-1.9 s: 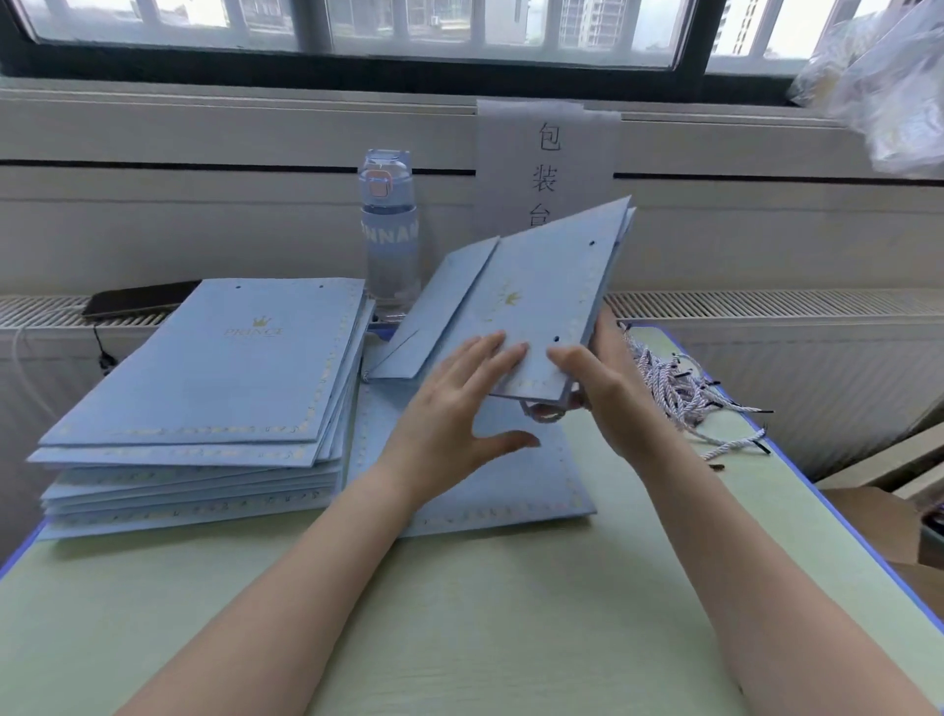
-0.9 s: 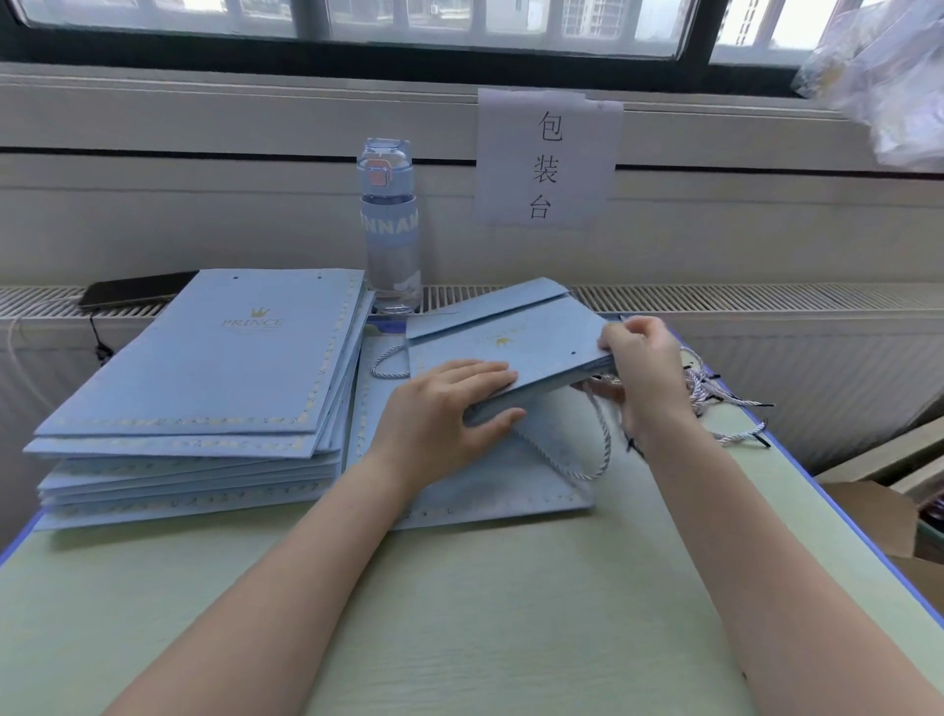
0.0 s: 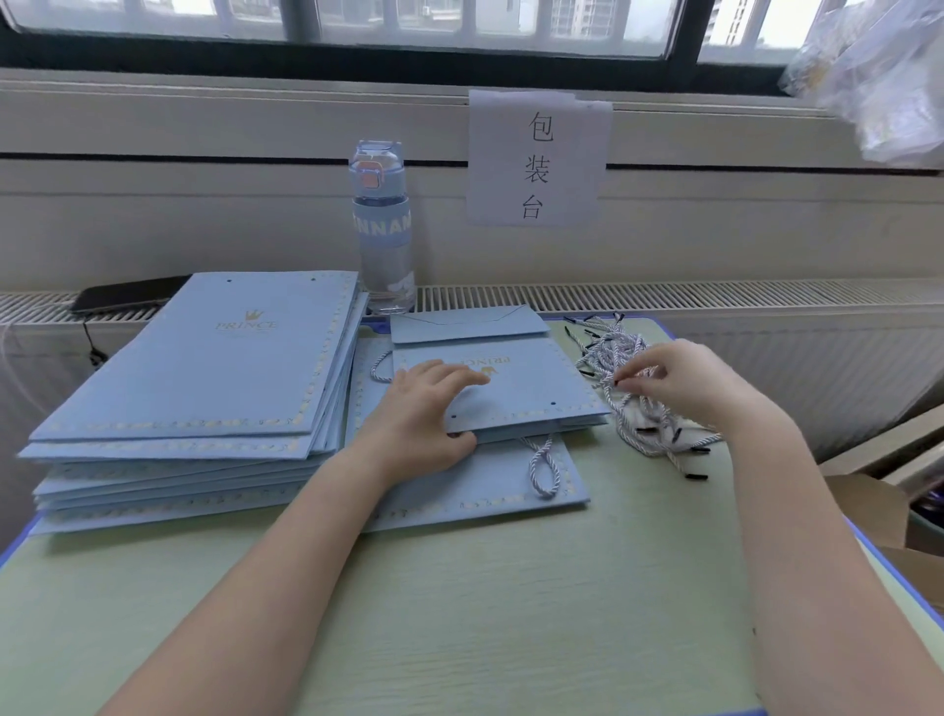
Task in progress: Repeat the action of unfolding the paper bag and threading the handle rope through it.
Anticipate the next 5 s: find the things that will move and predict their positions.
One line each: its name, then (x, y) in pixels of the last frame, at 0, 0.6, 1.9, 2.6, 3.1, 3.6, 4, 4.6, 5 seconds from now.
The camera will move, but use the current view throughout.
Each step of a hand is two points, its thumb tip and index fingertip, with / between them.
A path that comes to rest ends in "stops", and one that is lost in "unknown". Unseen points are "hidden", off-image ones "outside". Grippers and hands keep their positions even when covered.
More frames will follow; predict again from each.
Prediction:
light blue paper gift bag: (490, 372) (526, 373) (522, 376) (523, 371) (490, 345) (491, 347) (493, 347) (487, 362) (493, 358)
white twisted handle rope: (619, 372) (554, 384) (567, 382) (571, 368) (548, 337) (545, 338) (550, 339) (545, 355) (523, 370)
left hand: (469, 433)/(485, 379) (497, 430)/(482, 402) (481, 420)/(477, 411) (484, 389)/(473, 402) (458, 352)/(445, 384) (466, 359)/(447, 381) (470, 365)/(454, 383) (477, 391)/(481, 386) (445, 367)/(451, 366)
right hand: (617, 385)/(611, 386) (501, 401)/(488, 399) (500, 401)/(486, 399) (532, 372)/(496, 376) (488, 372)/(494, 378) (490, 379)/(489, 366) (491, 384)/(493, 380) (561, 356)/(536, 339) (563, 363)/(550, 367)

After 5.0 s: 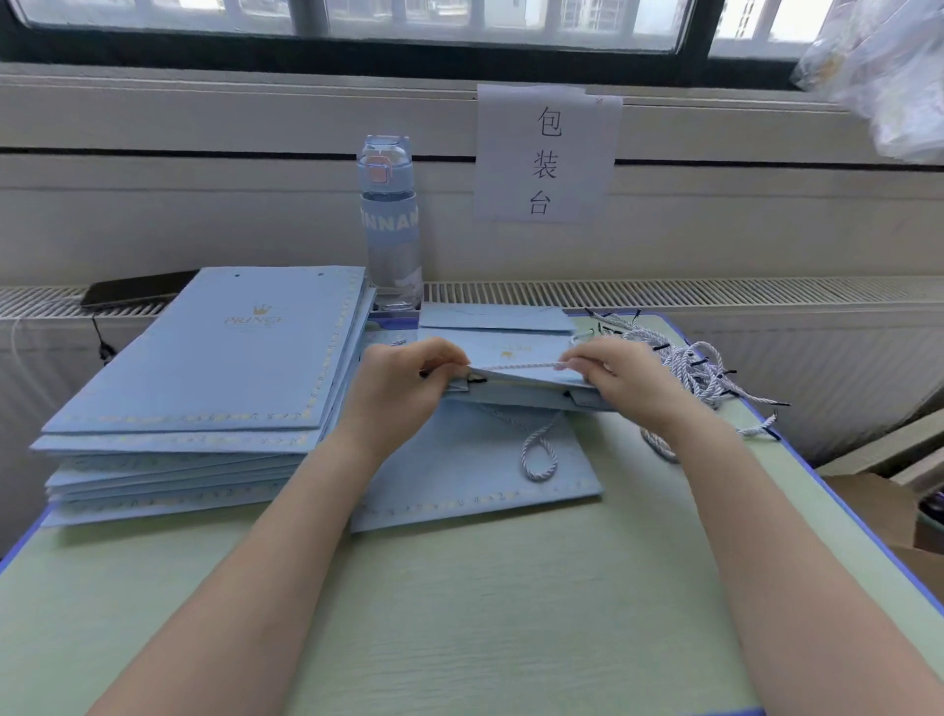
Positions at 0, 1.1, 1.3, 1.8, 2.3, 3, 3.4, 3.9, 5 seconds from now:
light blue paper gift bag: (501, 354) (494, 362) (491, 361) (492, 362) (475, 359) (469, 351) (456, 347) (464, 348) (472, 357)
left hand: (453, 363)/(460, 362) (526, 423)/(525, 400) (524, 408)/(520, 413) (523, 402)/(516, 410) (491, 358)/(493, 349) (503, 364)/(503, 365) (512, 364)/(507, 366) (506, 368)/(507, 366) (500, 368)/(486, 361)
right hand: (571, 359)/(558, 363) (552, 367)/(552, 356) (532, 388)/(542, 386) (537, 387)/(539, 392) (536, 359)/(526, 368) (548, 345)/(538, 358) (539, 338)/(529, 351) (544, 337)/(536, 345) (578, 342)/(561, 349)

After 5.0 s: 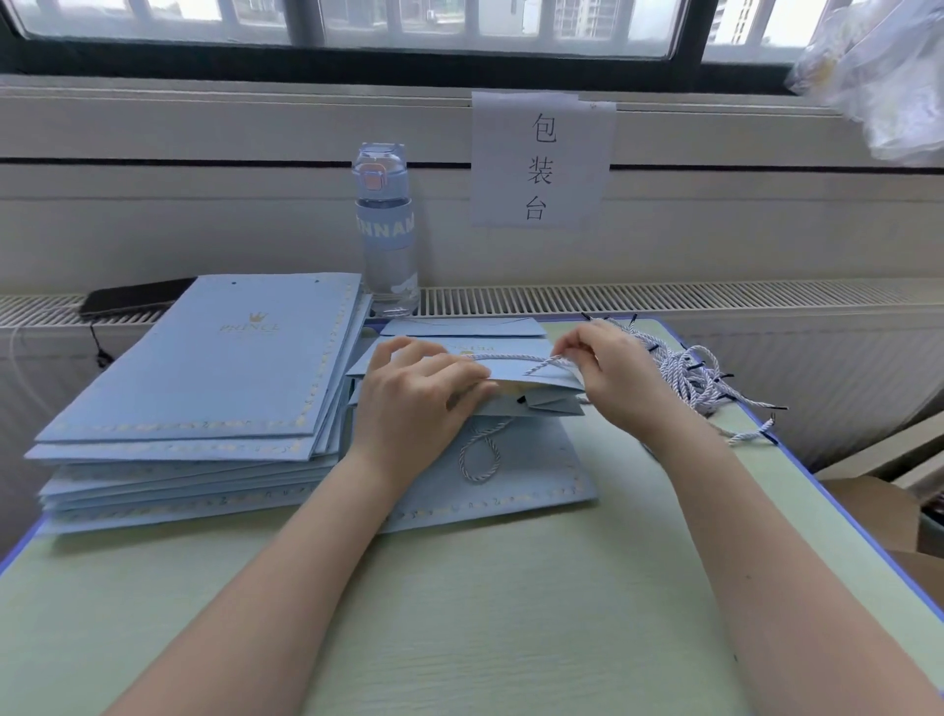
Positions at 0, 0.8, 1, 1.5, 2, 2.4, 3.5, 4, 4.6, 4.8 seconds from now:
light blue paper gift bag: (466, 363) (428, 326) (450, 263) (497, 179) (483, 229) (499, 298) (441, 409) (428, 435) stops
left hand: (494, 374)/(480, 367) (455, 326)/(454, 323) (441, 307)/(360, 238) (416, 314)/(402, 287) (412, 384)/(400, 346) (419, 359)/(378, 300) (504, 448)/(471, 385) (346, 370)/(288, 337) (309, 389)/(317, 380) (294, 353)/(308, 345)
right hand: (572, 347)/(555, 354) (546, 355)/(534, 330) (597, 302)/(591, 309) (664, 256)/(646, 270) (558, 324)/(578, 315) (582, 313)/(587, 298) (497, 405)/(508, 373) (495, 405)/(497, 373) (495, 405)/(494, 374) (493, 390)/(485, 353)

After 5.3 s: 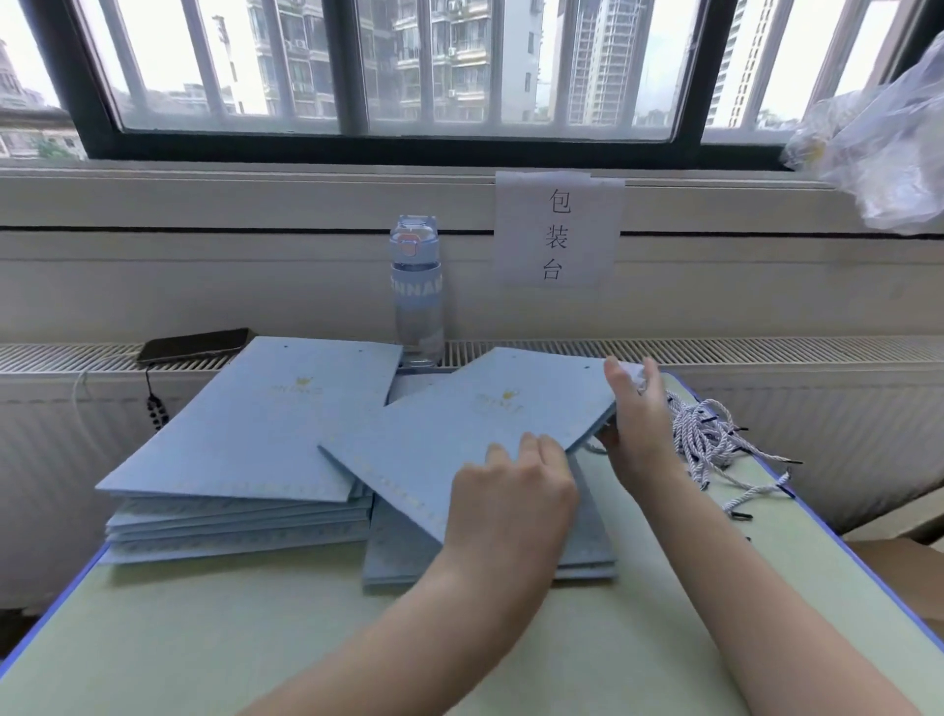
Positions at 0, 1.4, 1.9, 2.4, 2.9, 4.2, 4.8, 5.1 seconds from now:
light blue paper gift bag: (479, 428) (526, 368) (528, 372) (510, 381) (535, 408) (504, 422) (496, 413) (488, 415)
white twisted handle rope: (580, 430) (580, 430) (580, 430) (580, 430) (580, 430) (580, 430) (579, 425) (493, 467)
left hand: (493, 500)/(519, 503) (503, 418)/(535, 403) (504, 408)/(546, 399) (492, 386)/(495, 364) (499, 459)/(502, 413) (473, 467)/(484, 469) (488, 485)/(479, 485) (484, 495)/(466, 485)
right hand: (605, 365)/(621, 350) (612, 403)/(590, 347) (652, 349)/(650, 314) (554, 380)/(554, 382) (510, 466)/(510, 458) (640, 444)/(604, 435) (565, 410)/(542, 401) (506, 440)/(503, 429)

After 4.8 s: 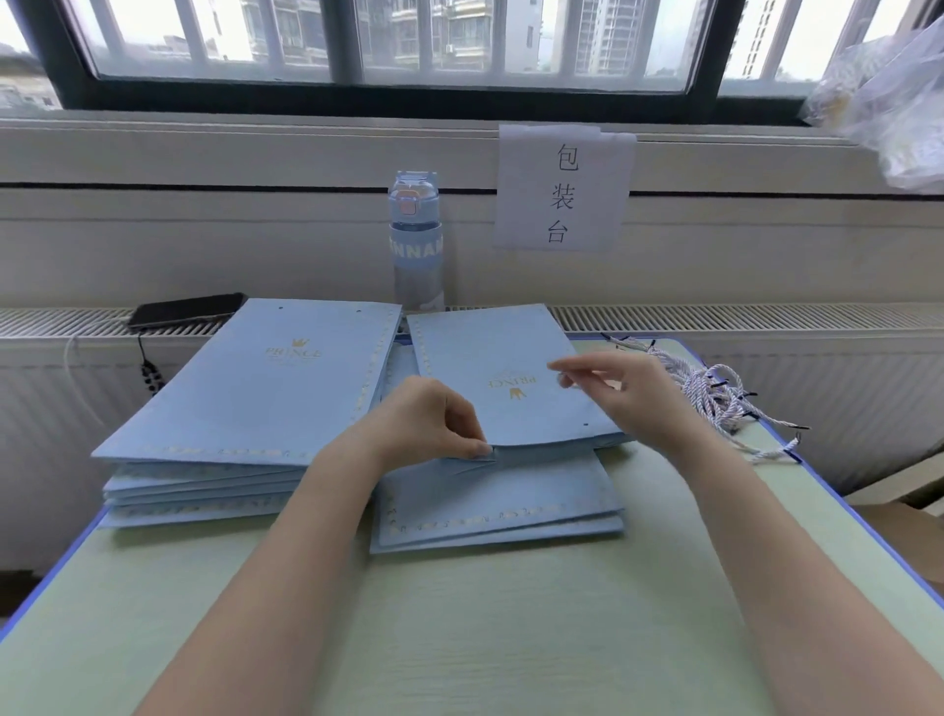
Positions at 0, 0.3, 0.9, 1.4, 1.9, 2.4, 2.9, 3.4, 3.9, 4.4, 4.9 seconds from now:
light blue paper gift bag: (501, 376) (493, 378) (495, 380) (501, 378) (512, 383) (513, 382) (514, 384) (532, 383) (531, 373) (515, 368) (515, 376)
white twisted handle rope: (597, 381) (505, 425) (542, 410) (537, 409) (527, 414) (525, 411) (536, 414) (546, 420) (541, 387) (527, 386) (517, 393)
left hand: (492, 449)/(483, 449) (488, 459)/(470, 449) (489, 458)/(471, 451) (487, 449)/(476, 444) (508, 461)/(502, 456) (506, 460)/(500, 456) (511, 422)/(507, 422) (500, 412)/(502, 416) (491, 385)/(489, 401) (494, 391)/(492, 400) (453, 427)/(474, 430)
right hand: (572, 374)/(548, 364) (511, 404)/(509, 392) (591, 392)/(575, 363) (603, 423)/(599, 420) (502, 437)/(508, 442) (505, 432)/(504, 435) (520, 411)/(516, 415) (521, 397)/(512, 426) (507, 396)/(503, 401) (521, 399)/(519, 395) (567, 410)/(536, 385)

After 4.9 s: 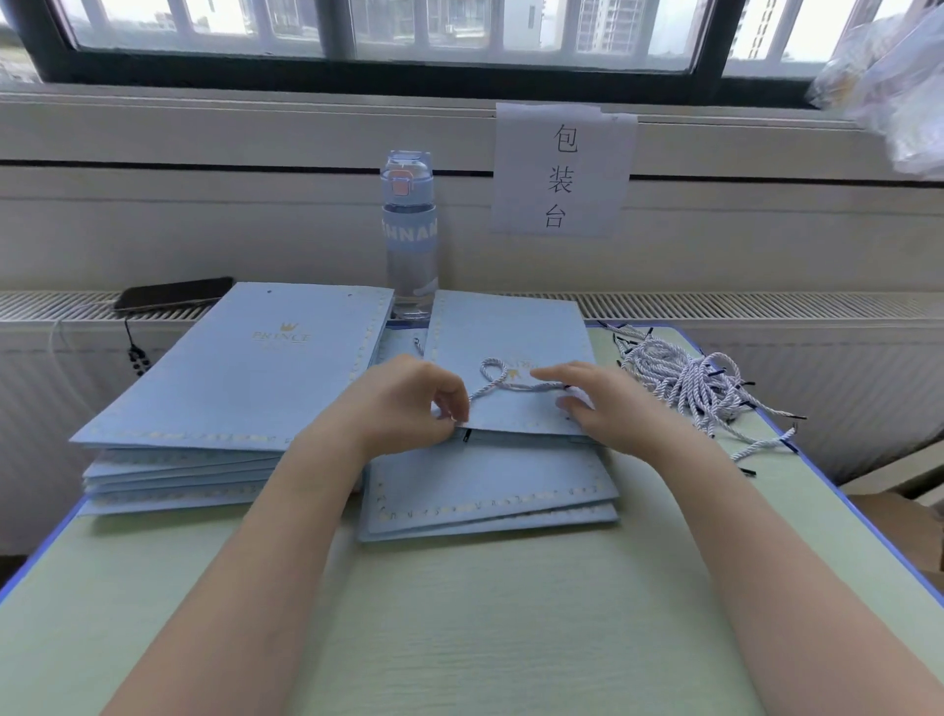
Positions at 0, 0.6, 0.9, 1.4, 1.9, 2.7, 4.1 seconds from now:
white twisted handle rope: (506, 378) (503, 379) (490, 380) (485, 379) (498, 386) (509, 397) (534, 403)
left hand: (444, 414)/(466, 417) (509, 414)/(521, 392) (493, 439)/(508, 416) (521, 441)/(508, 432) (525, 430)/(528, 428) (518, 413)/(518, 415) (518, 395)/(514, 397)
right hand: (561, 397)/(531, 372) (578, 392)/(562, 389) (549, 407)/(529, 407) (538, 414)/(515, 404) (542, 400)/(541, 400) (545, 411)/(535, 415) (543, 405)/(543, 389)

